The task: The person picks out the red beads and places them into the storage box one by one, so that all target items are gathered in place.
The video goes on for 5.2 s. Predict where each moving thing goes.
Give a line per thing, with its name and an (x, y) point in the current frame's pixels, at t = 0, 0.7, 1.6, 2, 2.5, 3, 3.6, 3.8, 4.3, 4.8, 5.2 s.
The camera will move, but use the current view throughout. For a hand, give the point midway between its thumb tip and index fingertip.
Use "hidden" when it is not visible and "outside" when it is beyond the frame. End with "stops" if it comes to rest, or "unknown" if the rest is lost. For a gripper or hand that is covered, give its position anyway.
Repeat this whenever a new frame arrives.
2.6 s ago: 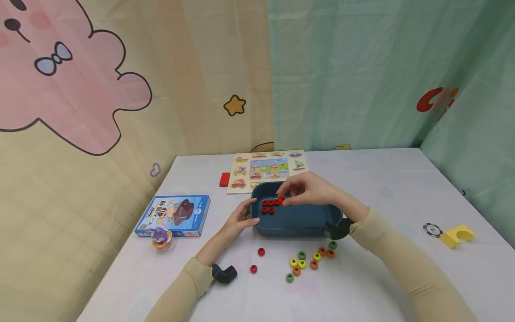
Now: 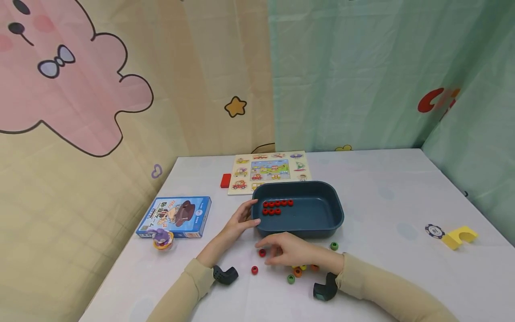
red bead: (262, 253) (264, 255) (283, 194) (283, 199) (282, 210) stops
right hand: (259, 257) (259, 259) (280, 195) (281, 201) (281, 210) (280, 209) (267, 215) (259, 240) (252, 276) (251, 274) (255, 273)

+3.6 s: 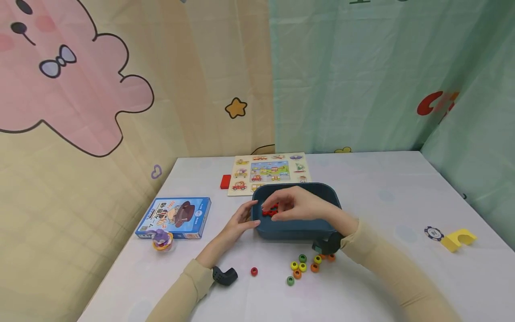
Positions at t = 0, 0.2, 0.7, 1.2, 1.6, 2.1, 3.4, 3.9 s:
red bead: (254, 271) (254, 271) (254, 271) (254, 271) (257, 272) (279, 217) (290, 211) (290, 212)
right hand: (267, 216) (259, 241) (252, 277) (251, 275) (255, 274) (276, 219) (288, 211) (287, 206)

